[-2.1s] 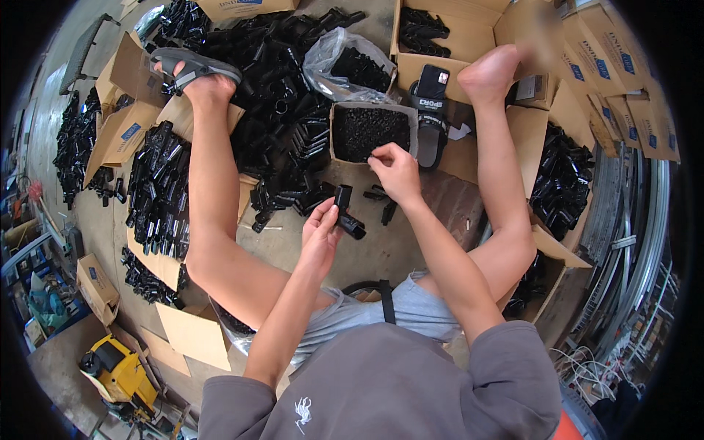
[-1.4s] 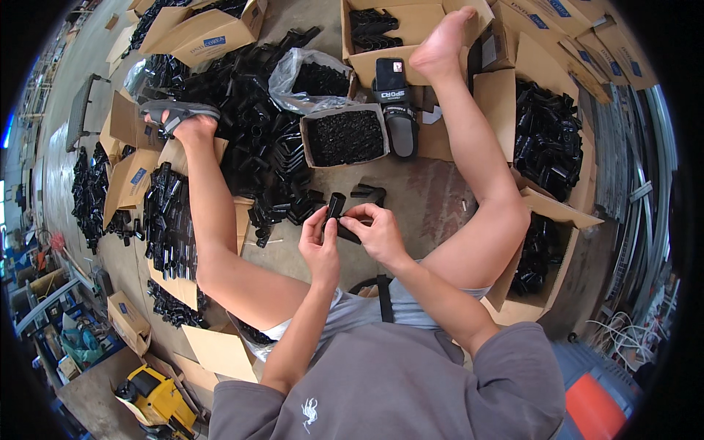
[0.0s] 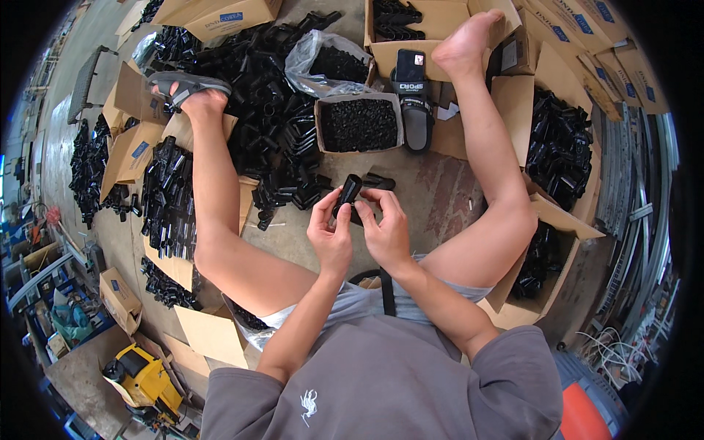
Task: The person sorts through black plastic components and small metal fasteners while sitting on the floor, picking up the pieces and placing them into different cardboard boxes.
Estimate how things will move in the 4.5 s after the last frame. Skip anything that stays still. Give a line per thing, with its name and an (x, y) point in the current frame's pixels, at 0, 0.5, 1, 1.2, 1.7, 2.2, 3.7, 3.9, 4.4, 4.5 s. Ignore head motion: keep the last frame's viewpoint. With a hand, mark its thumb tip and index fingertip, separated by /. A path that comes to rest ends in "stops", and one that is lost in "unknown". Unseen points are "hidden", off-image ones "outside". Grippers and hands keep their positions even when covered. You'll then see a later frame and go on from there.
black metal elbow pipe joint: (348, 200) (348, 193) (333, 193) (333, 193) (328, 185) (326, 186) (345, 188) (349, 188) stops
left hand: (345, 206)/(338, 191) (344, 199)/(337, 186) (324, 193)/(330, 182) (325, 197)/(331, 185) (322, 187)/(320, 178) (320, 188)/(316, 179) (339, 191)/(341, 188) (345, 193)/(340, 185) (361, 202)/(335, 187) (362, 204)/(335, 188)
right hand: (360, 203)/(364, 199) (356, 196)/(361, 188) (363, 125)/(365, 117) (357, 126)/(363, 120) (349, 69)/(347, 71) (336, 61)/(343, 64) (370, 197)/(373, 193) (364, 199)/(367, 197) stops

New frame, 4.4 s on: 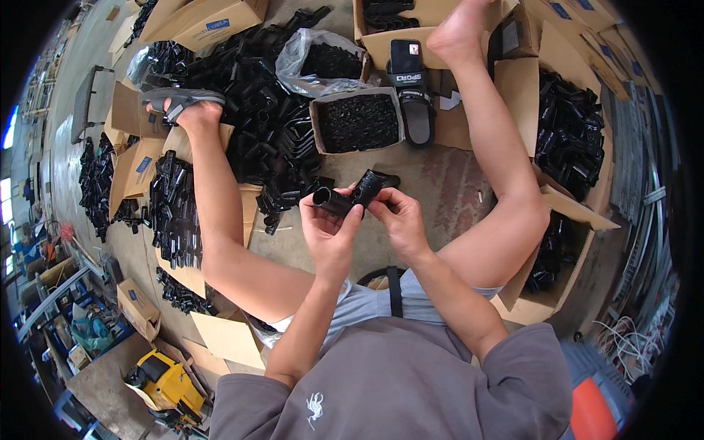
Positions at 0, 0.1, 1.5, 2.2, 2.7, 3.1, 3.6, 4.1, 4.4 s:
black metal elbow pipe joint: (351, 197) (351, 198) (371, 211) (360, 210) (358, 205) stops
left hand: (359, 209)/(332, 194) (360, 211)/(331, 196) (354, 209)/(361, 202) (350, 211)/(346, 196) stops

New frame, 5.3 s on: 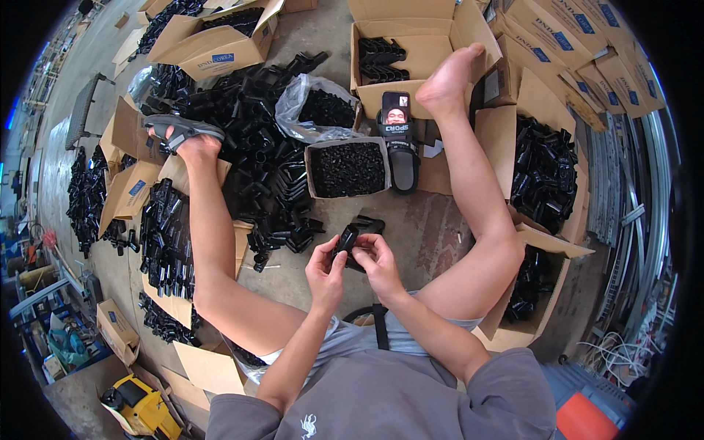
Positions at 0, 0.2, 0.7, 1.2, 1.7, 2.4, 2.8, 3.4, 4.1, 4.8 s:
black metal elbow pipe joint: (347, 243) (346, 244) (345, 243) (353, 250) (388, 260) hidden hidden hidden hidden hidden
black elbow joint half-shell: (370, 227) (370, 227) (370, 227) (370, 227) (370, 227) (370, 227) (370, 227) (375, 231) (362, 243) (355, 251)
black elbow joint half-shell: hidden hidden hidden hidden hidden hidden (300, 226) (297, 231) (317, 229) (346, 258)
right hand: (355, 246)/(354, 242) (353, 249)/(353, 245) (353, 249)/(353, 247) (353, 249)/(347, 239) (394, 259)/(389, 252) (546, 266)/(555, 264) (382, 227)/(389, 212) (379, 235)/(387, 227) (364, 243)/(366, 228) (350, 253)/(353, 245)

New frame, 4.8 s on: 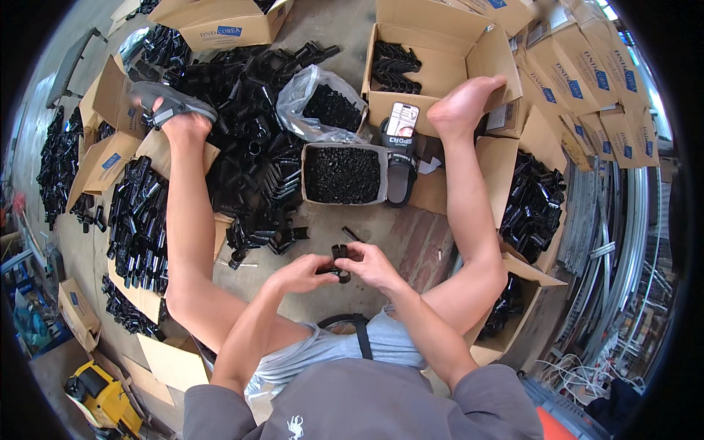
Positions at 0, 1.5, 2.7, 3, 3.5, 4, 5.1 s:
black elbow joint half-shell: (342, 261) (310, 215) (297, 212) (318, 232) (346, 251) (348, 255) (303, 235)
black elbow joint half-shell: (333, 267) (303, 219) (289, 217) (311, 237) (337, 257) (342, 258) (298, 237)
small black bolt: hidden hidden (315, 200) (338, 231) hidden hidden hidden
left hand: (336, 280)/(335, 271) (289, 214)/(291, 203) (268, 215)/(281, 206) (288, 236)/(299, 223) (326, 259)/(315, 237) (336, 265)/(328, 242) (292, 227)/(302, 225)
right hand: (338, 263)/(339, 253) (347, 132)/(348, 130) (324, 201)/(326, 193) (344, 234)/(345, 229) (359, 252)/(356, 245) (346, 255)/(339, 250) (340, 178)/(346, 172)

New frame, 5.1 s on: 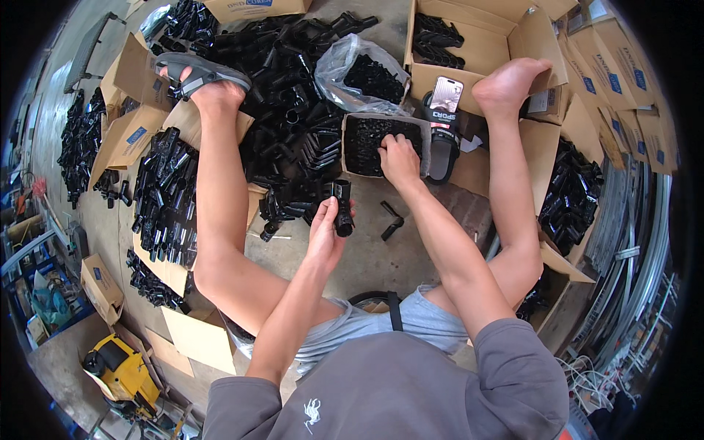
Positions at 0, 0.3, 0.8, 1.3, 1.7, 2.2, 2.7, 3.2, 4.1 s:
black elbow joint half-shell: (343, 208) (357, 217) (350, 215) (363, 216) (367, 217) (364, 214) stops
black elbow joint half-shell: (338, 209) (352, 220) (345, 216) (358, 217) (362, 219) (359, 215) stops
left hand: (332, 199)/(342, 197) (342, 206)/(346, 203) (339, 207)/(339, 200) (351, 210)/(347, 197) (358, 217)/(353, 203) (357, 217)/(352, 201) (363, 218)/(357, 203) stops
right hand: (382, 150)/(388, 145) (379, 152)/(385, 147) (384, 155)/(388, 152) (389, 207)/(384, 202) (381, 219)/(381, 211) (375, 217)/(376, 213) (376, 219)/(375, 214) (382, 216)/(381, 213) (377, 218)/(380, 211)

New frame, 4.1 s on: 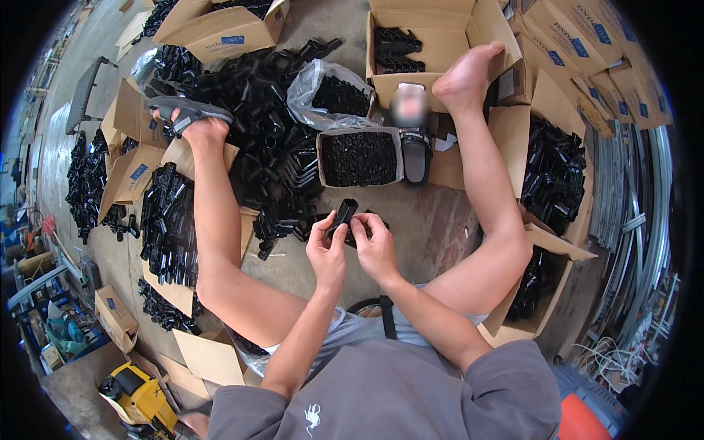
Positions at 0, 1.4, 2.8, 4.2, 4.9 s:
black elbow joint half-shell: (345, 219) (325, 231) (328, 216) (353, 231) (358, 232)
black elbow joint half-shell: (341, 221) (321, 233) (321, 218) (346, 236) (350, 236)
left hand: (341, 226)/(335, 213) (324, 232)/(327, 224) (313, 217)/(315, 206) (340, 243)/(336, 223) (345, 244)/(338, 224)
right hand: (352, 223)/(356, 217) (341, 218)/(342, 219) (358, 104)/(357, 96) (368, 229)/(368, 225) (372, 232)/(371, 228)

